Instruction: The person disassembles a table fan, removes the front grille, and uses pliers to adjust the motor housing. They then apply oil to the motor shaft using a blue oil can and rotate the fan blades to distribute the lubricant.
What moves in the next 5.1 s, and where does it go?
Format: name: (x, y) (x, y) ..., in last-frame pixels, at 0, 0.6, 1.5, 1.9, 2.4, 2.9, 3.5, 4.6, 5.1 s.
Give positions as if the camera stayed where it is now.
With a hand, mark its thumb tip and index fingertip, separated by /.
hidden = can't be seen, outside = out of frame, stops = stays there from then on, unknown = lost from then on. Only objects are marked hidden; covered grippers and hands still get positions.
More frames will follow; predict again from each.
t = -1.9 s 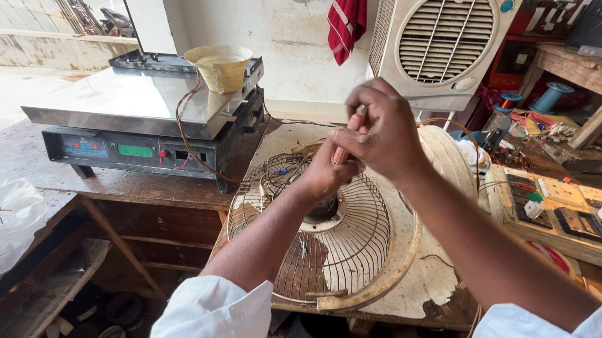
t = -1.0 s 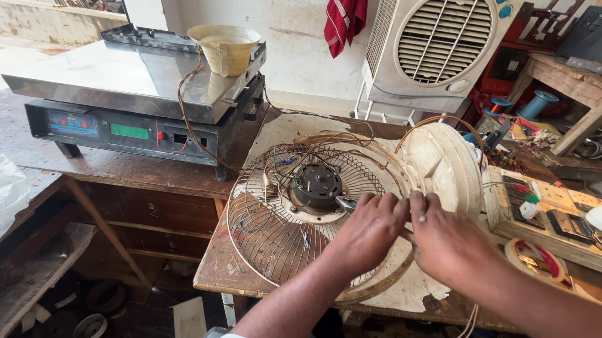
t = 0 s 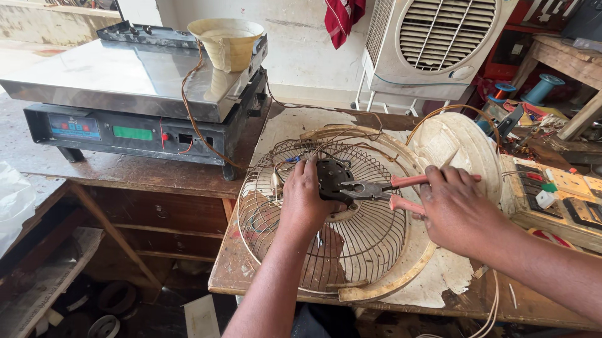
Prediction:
pink-handled pliers: (395, 193) (401, 193) (403, 188) (409, 188) (368, 143) (361, 135) (336, 115) (329, 96) (320, 97)
left hand: (343, 210)/(311, 155) (341, 210)/(312, 154) (341, 209)/(312, 155) (341, 205)/(310, 149) (338, 189)/(311, 160) (349, 199)/(309, 152) (340, 140)/(336, 131) (338, 186)/(306, 155) (343, 199)/(308, 158)
right hand: (435, 217)/(430, 198) (441, 208)/(435, 196) (429, 194)/(443, 197) (452, 204)/(411, 194) (403, 155)/(392, 151) (386, 134)/(388, 120) (368, 96)/(359, 63) (339, 40)/(323, 53) (331, 47)/(304, 61)

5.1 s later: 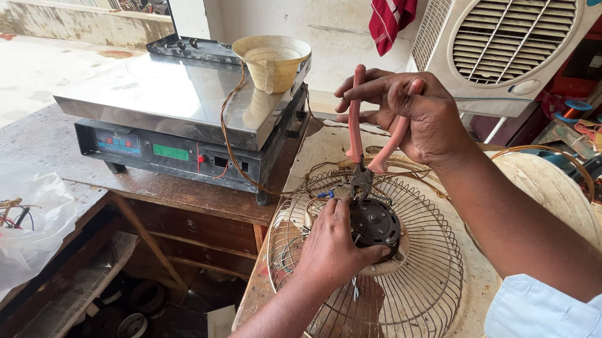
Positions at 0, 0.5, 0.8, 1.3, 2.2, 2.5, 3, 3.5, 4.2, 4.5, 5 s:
left hand: (386, 255)/(346, 197) (387, 256)/(346, 197) (384, 253)/(342, 196) (387, 254)/(341, 194) (384, 252)/(342, 190) (387, 255)/(343, 192) (387, 252)/(341, 187) (388, 252)/(343, 185) (386, 251)/(342, 184) (385, 247)/(335, 179) (386, 250)/(341, 181)
right hand: (392, 87)/(353, 97) (381, 94)/(356, 108) (366, 80)/(352, 90) (369, 82)/(351, 102) (358, 101)/(343, 101) (389, 114)/(358, 114) (352, 106)/(341, 116) (374, 101)/(355, 117) (377, 92)/(358, 106) (351, 89)/(343, 103) (367, 81)/(356, 100)

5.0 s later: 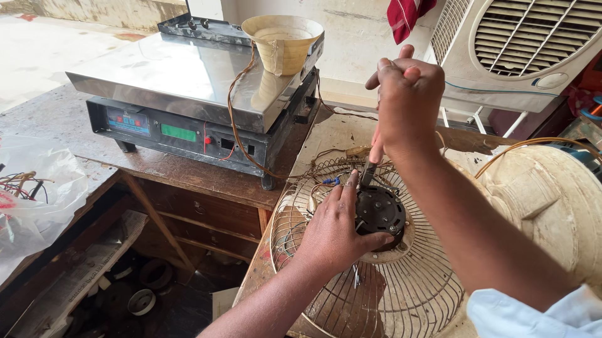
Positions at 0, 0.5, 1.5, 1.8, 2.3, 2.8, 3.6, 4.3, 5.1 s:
pink-handled pliers: (378, 144) (376, 130) (372, 155) (381, 134) (382, 145) (375, 129) (371, 129) (375, 130) (370, 135)
right hand: (379, 67)/(367, 87) (385, 88)/(370, 101) (373, 71)/(368, 84) (394, 95)/(380, 104) (387, 77)/(380, 94) (377, 74)/(363, 57) (376, 101)/(341, 72) (379, 87)/(367, 65) (362, 74)/(372, 79)

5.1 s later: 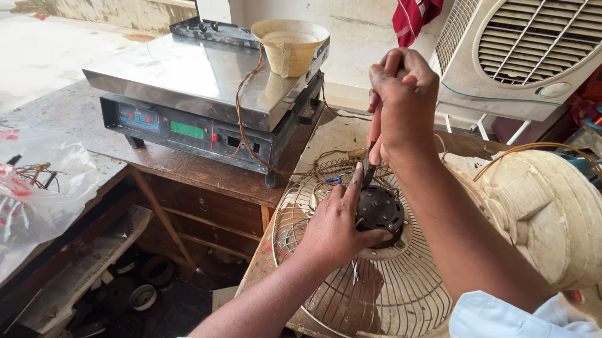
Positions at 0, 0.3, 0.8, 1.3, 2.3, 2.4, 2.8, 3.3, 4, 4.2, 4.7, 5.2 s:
pink-handled pliers: (378, 134) (366, 131) (374, 130) (387, 126) (377, 127) (373, 129) (380, 133) (390, 134) (379, 135) (383, 133) (392, 129) (431, 144)
left hand: (388, 240)/(355, 165) (390, 242)/(346, 165) (390, 241)/(344, 162) (391, 239)/(338, 161) (391, 241)/(347, 166) (391, 241)/(348, 166) (387, 242)/(351, 168) (385, 238)/(340, 163) (386, 239)/(346, 169) (388, 240)/(348, 168) (389, 240)/(339, 164) (386, 241)/(344, 173)
right hand: (372, 73)/(382, 79) (358, 96)/(333, 73) (371, 90)/(357, 75) (396, 86)/(381, 67) (384, 91)/(351, 61) (384, 100)/(342, 67) (393, 105)/(363, 84) (398, 76)/(399, 79) (394, 110)/(365, 98) (404, 109)/(374, 95) (392, 69)/(390, 73) (513, 75)/(490, 69)

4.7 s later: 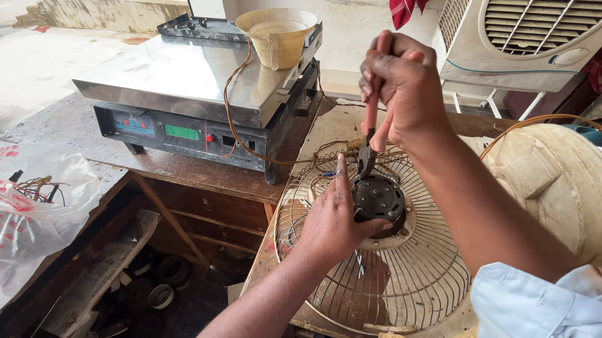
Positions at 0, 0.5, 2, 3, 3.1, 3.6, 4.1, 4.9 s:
pink-handled pliers: (378, 117) (424, 131) (424, 172) (417, 186) (427, 181) (414, 188) (469, 191) hidden
left hand: (388, 229)/(332, 157) (385, 230)/(339, 165) (384, 230)/(336, 166) (383, 230)/(333, 164) (382, 228)/(331, 162) (382, 228)/(331, 161) (381, 231)/(334, 164) (381, 229)/(388, 208)
right hand: (372, 57)/(371, 61) (497, 50)/(475, 46) (428, 102)/(420, 95) (416, 130)/(409, 119) (430, 108)/(431, 111) (431, 146)/(408, 118) (560, 113)/(554, 114) outside

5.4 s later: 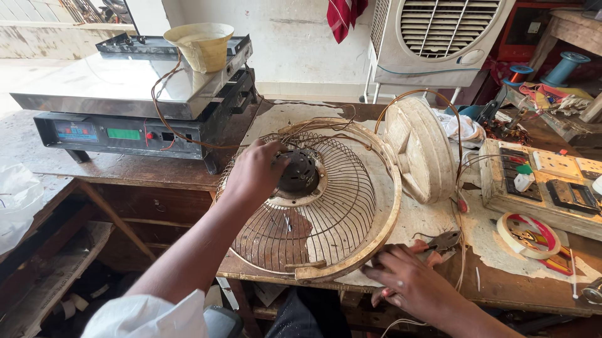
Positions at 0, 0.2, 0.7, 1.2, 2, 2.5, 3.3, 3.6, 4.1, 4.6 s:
table fan with wire grille and black motor: (295, 177) (296, 176) (293, 178) (294, 180) (292, 176) (294, 173) (313, 156) stops
left hand: (287, 162)/(281, 153) (295, 155)/(287, 158) (283, 242)/(268, 186) (296, 281)/(301, 220) (288, 281)/(306, 218) (285, 277)/(285, 207) (310, 220)/(310, 158) (316, 223)/(317, 165) (313, 227)/(312, 168) (314, 232)/(313, 170)
right hand: (384, 295)/(363, 267) (393, 302)/(365, 269) (385, 305)/(368, 269) (390, 275)/(376, 256) (386, 231)/(413, 205) (385, 203)/(384, 204) (442, 199)/(443, 193) (325, 200)/(318, 199) (329, 195)/(320, 184) (325, 199)/(319, 186)

